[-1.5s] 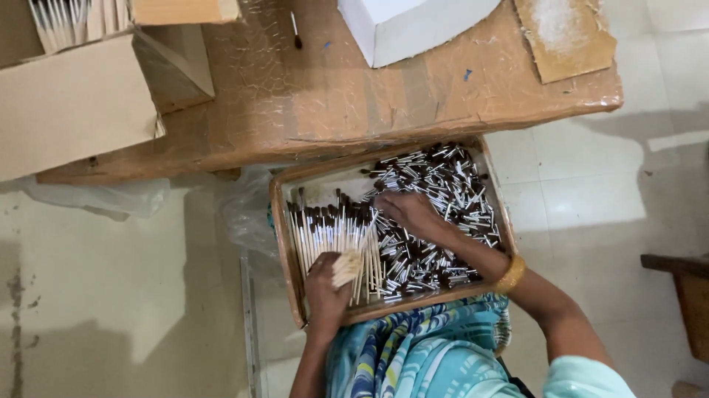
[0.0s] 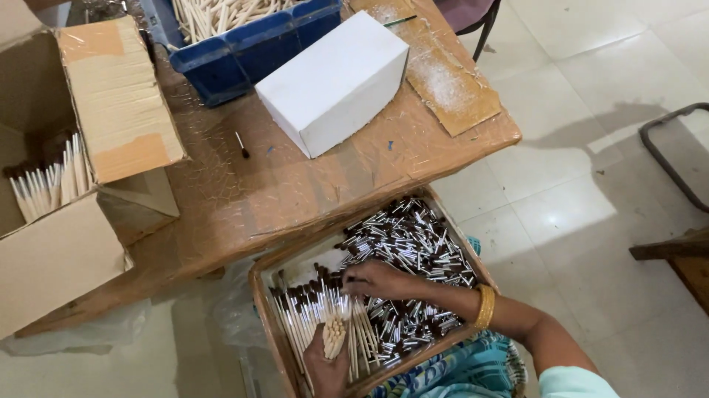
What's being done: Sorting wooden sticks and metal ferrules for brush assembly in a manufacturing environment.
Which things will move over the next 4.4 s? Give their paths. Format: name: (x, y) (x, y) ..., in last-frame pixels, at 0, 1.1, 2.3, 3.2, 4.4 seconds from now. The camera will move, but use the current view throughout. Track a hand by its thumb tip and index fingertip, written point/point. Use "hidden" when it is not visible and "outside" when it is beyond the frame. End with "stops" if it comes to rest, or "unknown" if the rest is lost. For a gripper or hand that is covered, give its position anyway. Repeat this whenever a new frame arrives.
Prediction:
bundle of wooden sticks: (333, 337) (309, 339) (309, 335) (316, 334) (311, 315)
brush head with metal ferrule: hidden (357, 245) (338, 244) hidden hidden
left hand: (342, 333)/(330, 326) (332, 330)/(329, 319) (329, 325)/(329, 320) (329, 335)/(320, 325) (330, 311)/(332, 302)
right hand: (347, 288)/(349, 288) (351, 256)/(352, 253) (335, 253)/(333, 252) (332, 261)/(335, 254) (338, 264)/(337, 267)

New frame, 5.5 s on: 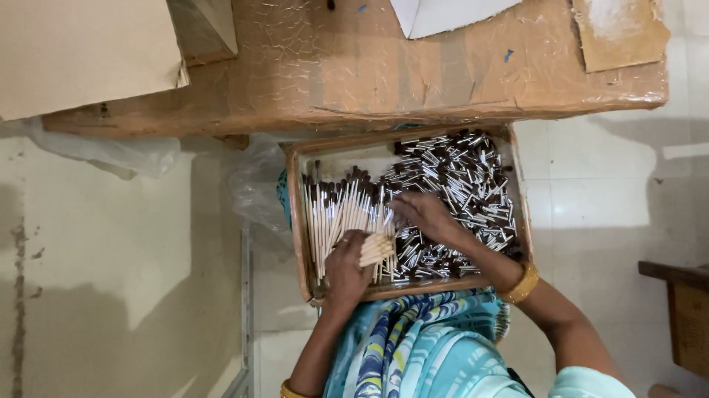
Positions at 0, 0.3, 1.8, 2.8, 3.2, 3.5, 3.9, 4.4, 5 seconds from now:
bundle of wooden sticks: (374, 250) (335, 243) (363, 248) (346, 235) (347, 252) (332, 244) (347, 228) (348, 248) (346, 232)
left hand: (370, 253)/(370, 238) (352, 249)/(350, 243) (367, 253)/(363, 236) (374, 235)/(375, 229) (357, 256)/(352, 239) (350, 246)/(352, 240) (367, 232)/(372, 224) (354, 259)/(349, 242) (367, 237)/(372, 224)
right hand: (396, 205)/(396, 210) (389, 169)/(391, 169) (387, 197)/(388, 200) (394, 196)/(392, 200) (380, 182)/(378, 176) (380, 168)/(383, 158) (391, 191)/(387, 194) (386, 174)/(385, 168) (391, 191)/(387, 192)

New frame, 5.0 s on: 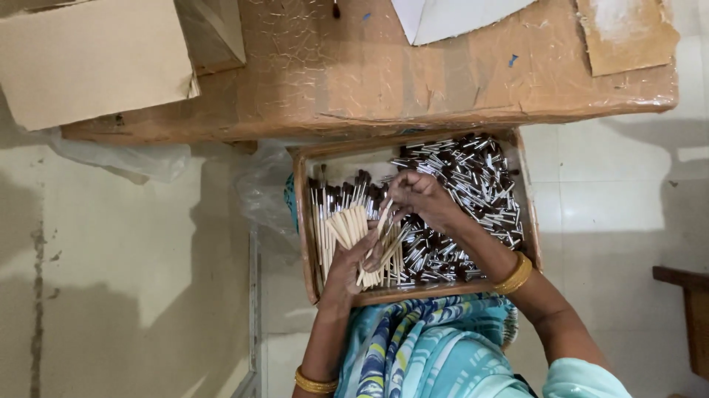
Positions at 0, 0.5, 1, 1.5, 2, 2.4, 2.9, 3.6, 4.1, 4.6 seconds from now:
bundle of wooden sticks: (351, 230) (359, 249) (341, 237) (356, 231) (349, 251) (347, 238) (359, 236) (344, 256) (352, 232) (371, 248)
left hand: (372, 235)/(377, 222) (362, 261)/(354, 240) (362, 239)/(364, 231) (378, 235)/(384, 228) (360, 256)/(358, 241) (371, 238)/(373, 223) (382, 237)/(387, 228) (357, 258)/(355, 246) (371, 235)/(377, 226) (370, 251)/(370, 236)
right hand: (395, 189)/(391, 190) (384, 187)/(388, 189) (393, 173)/(392, 161) (398, 194)/(397, 198) (376, 176)/(384, 166) (393, 180)/(391, 177) (406, 197)/(403, 200) (380, 184)/(383, 176) (400, 188)/(395, 191) (390, 195)/(392, 202)

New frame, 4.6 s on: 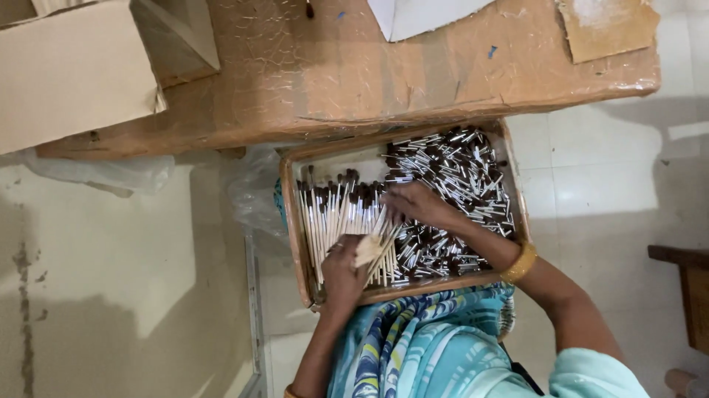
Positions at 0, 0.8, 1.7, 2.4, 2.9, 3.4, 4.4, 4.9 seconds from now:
bundle of wooden sticks: (368, 250) (362, 228) (348, 260) (353, 245) (339, 251) (338, 253) (387, 238) (342, 247)
left hand: (366, 253)/(365, 238) (378, 231)/(385, 221) (350, 246)/(341, 251) (377, 244)/(378, 242) (352, 253)/(352, 238) (350, 253)/(352, 245) (391, 237)/(390, 224) (359, 247)/(363, 242)
right hand: (384, 195)/(386, 202) (402, 187)/(399, 191) (395, 169)/(393, 155) (398, 217)/(393, 218) (417, 188)/(410, 181) (426, 153)/(413, 140) (405, 201)/(403, 205) (418, 178)/(412, 166)

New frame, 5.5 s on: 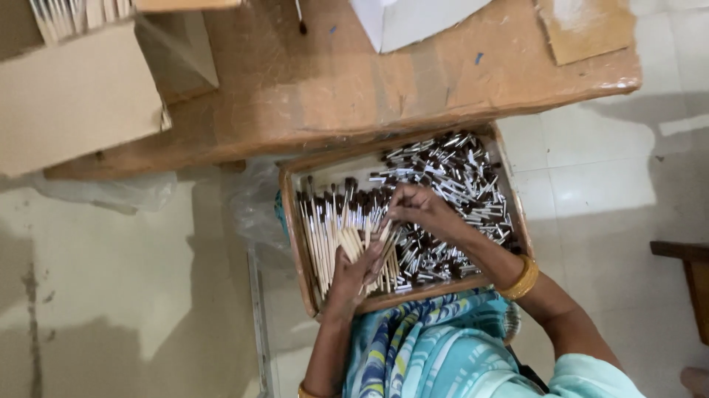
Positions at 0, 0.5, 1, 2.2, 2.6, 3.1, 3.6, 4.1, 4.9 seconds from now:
bundle of wooden sticks: (352, 247) (338, 255) (353, 230) (368, 238) (349, 243) (360, 234) (356, 234) (351, 253) (355, 234)
brush head with metal ferrule: hidden hidden hidden hidden (394, 171) (400, 205) (399, 207) hidden hidden
left hand: (379, 247)/(383, 245) (349, 258)/(347, 242) (371, 232)/(377, 218) (371, 247)/(374, 241) (368, 241)/(369, 229) (380, 238)/(384, 230) (378, 237)/(381, 231) (352, 250)/(353, 243) (366, 241)/(374, 232)
right hand: (395, 209)/(396, 210) (371, 183)/(375, 181) (394, 185)/(388, 187) (383, 175)/(381, 172) (388, 179)/(389, 176) (401, 194)/(399, 199) (402, 197)/(399, 203) (377, 195)/(375, 193) (393, 195)/(390, 198)

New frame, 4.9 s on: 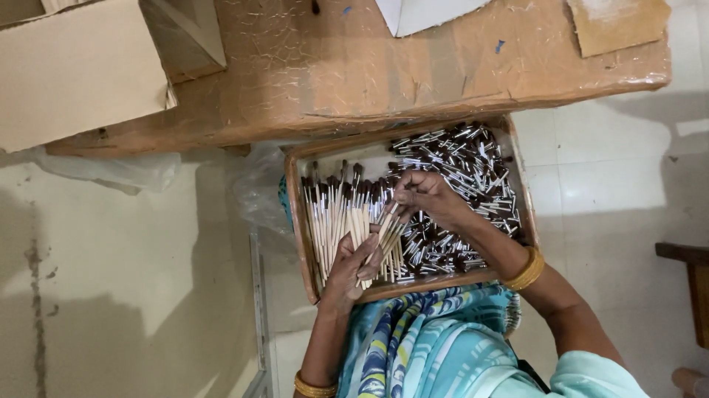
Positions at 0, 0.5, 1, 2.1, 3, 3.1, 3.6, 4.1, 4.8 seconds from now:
bundle of wooden sticks: (359, 231) (376, 242) (349, 248) (392, 234) (370, 228) (373, 224) (374, 229) (383, 234) (368, 227)
brush head with metal ferrule: hidden hidden hidden hidden (413, 183) (411, 189) (419, 203) hidden hidden
left hand: (371, 238)/(380, 230) (372, 250)/(371, 239) (362, 251)/(363, 239) (397, 234)/(398, 225) (386, 229)/(394, 218) (388, 227)/(396, 217) (393, 233)/(398, 225) (385, 239)/(386, 224) (378, 233)/(384, 219)
right hand: (401, 192)/(397, 195) (398, 203)/(395, 204) (421, 156)/(411, 148) (416, 197)/(411, 201) (416, 175)/(412, 176) (419, 182)/(413, 183) (420, 195)/(419, 198) (402, 202)/(403, 205) (407, 186)/(402, 187)

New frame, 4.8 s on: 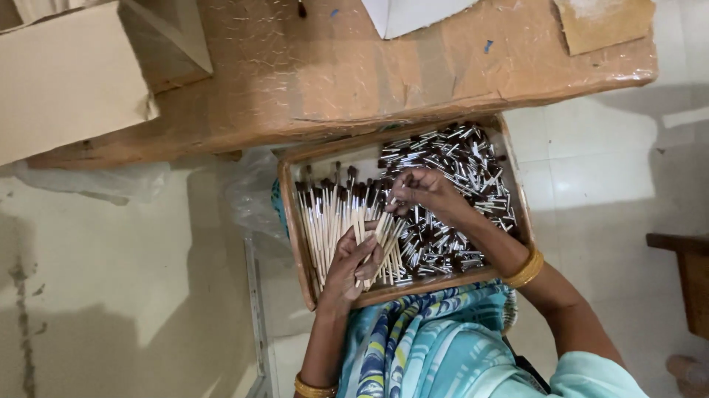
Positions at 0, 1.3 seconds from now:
bundle of wooden sticks: (360, 232) (341, 253)
left hand: (371, 239)/(376, 224) (349, 256)/(356, 262)
right hand: (398, 190)/(394, 191) (398, 167)/(389, 148)

